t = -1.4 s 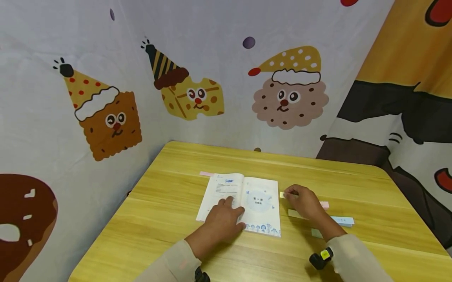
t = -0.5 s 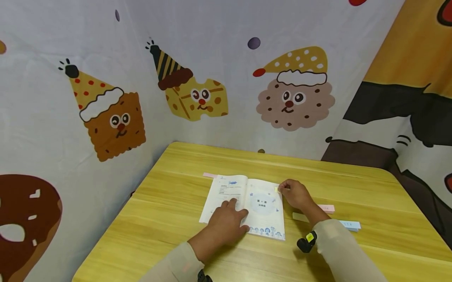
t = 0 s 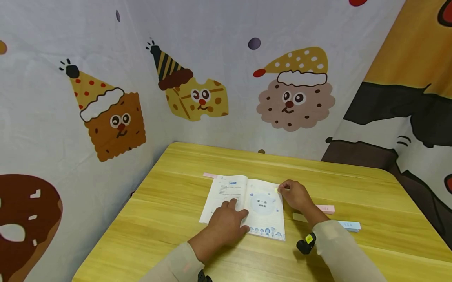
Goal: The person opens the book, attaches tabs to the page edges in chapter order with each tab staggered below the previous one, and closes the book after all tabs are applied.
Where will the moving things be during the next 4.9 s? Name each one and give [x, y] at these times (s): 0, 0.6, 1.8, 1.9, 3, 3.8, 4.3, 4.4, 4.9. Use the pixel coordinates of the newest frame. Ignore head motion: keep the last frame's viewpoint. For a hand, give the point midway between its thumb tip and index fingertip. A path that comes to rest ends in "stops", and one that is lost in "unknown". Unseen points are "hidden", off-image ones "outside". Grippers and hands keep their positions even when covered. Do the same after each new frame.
yellow sticky tab: [282, 190] [282, 190] [289, 190] [289, 190] [289, 190] [289, 190] [288, 180] [288, 178] [282, 170]
right hand: [281, 190] [281, 190] [278, 211] [281, 217] [290, 230] [289, 229] [277, 234] [274, 234] [275, 226]

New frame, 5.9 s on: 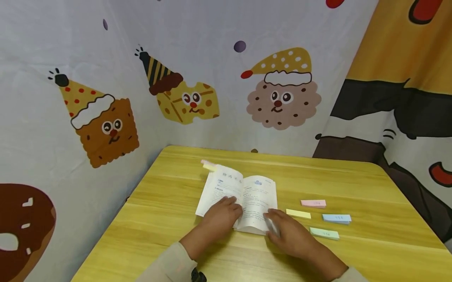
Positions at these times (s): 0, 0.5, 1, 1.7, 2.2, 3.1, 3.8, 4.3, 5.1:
yellow sticky tab: [210, 167] [207, 179] [207, 179] [217, 160] [204, 172] stops
left hand: [240, 217] [252, 225] [251, 223] [238, 198] [250, 220] [237, 215] [240, 206] [237, 212] [234, 194]
right hand: [267, 224] [275, 217] [274, 214] [280, 213] [270, 209] [270, 228] [266, 226] [269, 232] [268, 236]

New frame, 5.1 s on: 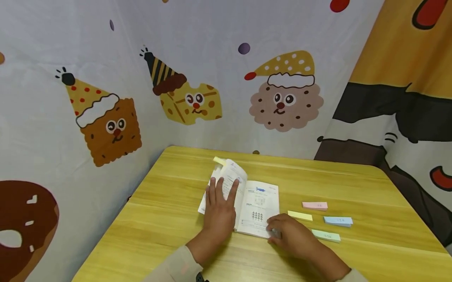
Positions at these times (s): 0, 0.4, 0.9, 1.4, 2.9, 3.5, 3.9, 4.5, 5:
left hand: [236, 195] [247, 221] [237, 196] [251, 225] [243, 207] [238, 209] [247, 228] [235, 194] [247, 227]
right hand: [270, 237] [272, 227] [270, 236] [272, 228] [273, 224] [274, 234] stops

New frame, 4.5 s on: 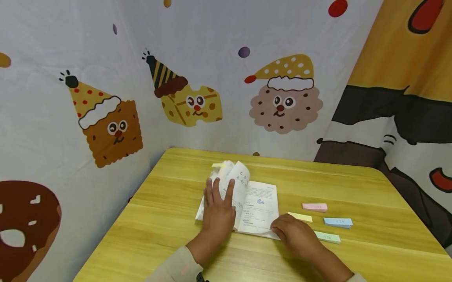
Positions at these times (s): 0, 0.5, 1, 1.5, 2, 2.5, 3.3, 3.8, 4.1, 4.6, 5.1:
left hand: [236, 195] [247, 228] [246, 231] [245, 213] [236, 203] [248, 226] [238, 215] [249, 228] [249, 228] [250, 227] [239, 197]

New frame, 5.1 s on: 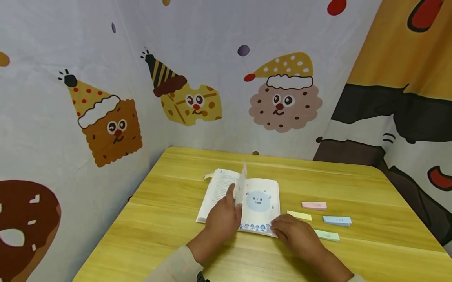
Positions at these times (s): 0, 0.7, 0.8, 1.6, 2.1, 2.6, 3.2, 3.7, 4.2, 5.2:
blue sticky tab: [337, 219] [337, 219] [337, 219] [331, 220] [328, 220] [327, 219] [292, 199] [279, 193] stops
left hand: [239, 196] [242, 215] [246, 218] [250, 223] stops
right hand: [274, 231] [278, 235] [278, 235] [316, 212] [328, 220] [330, 223] [290, 199] [279, 195] stops

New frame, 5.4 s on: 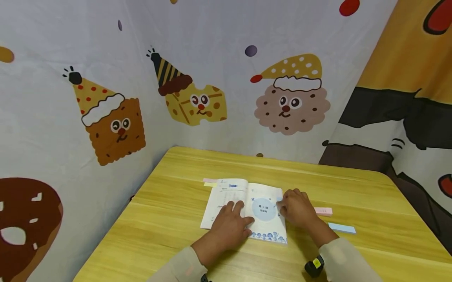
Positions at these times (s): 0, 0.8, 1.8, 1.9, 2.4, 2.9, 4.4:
blue sticky tab: [282, 198] [282, 198] [224, 179] [228, 182] stops
left hand: [254, 227] [255, 229] [245, 219] [250, 222] [253, 221] [242, 199] [254, 230]
right hand: [281, 208] [299, 243] [281, 236] [281, 236] [280, 224] [281, 236] [284, 235]

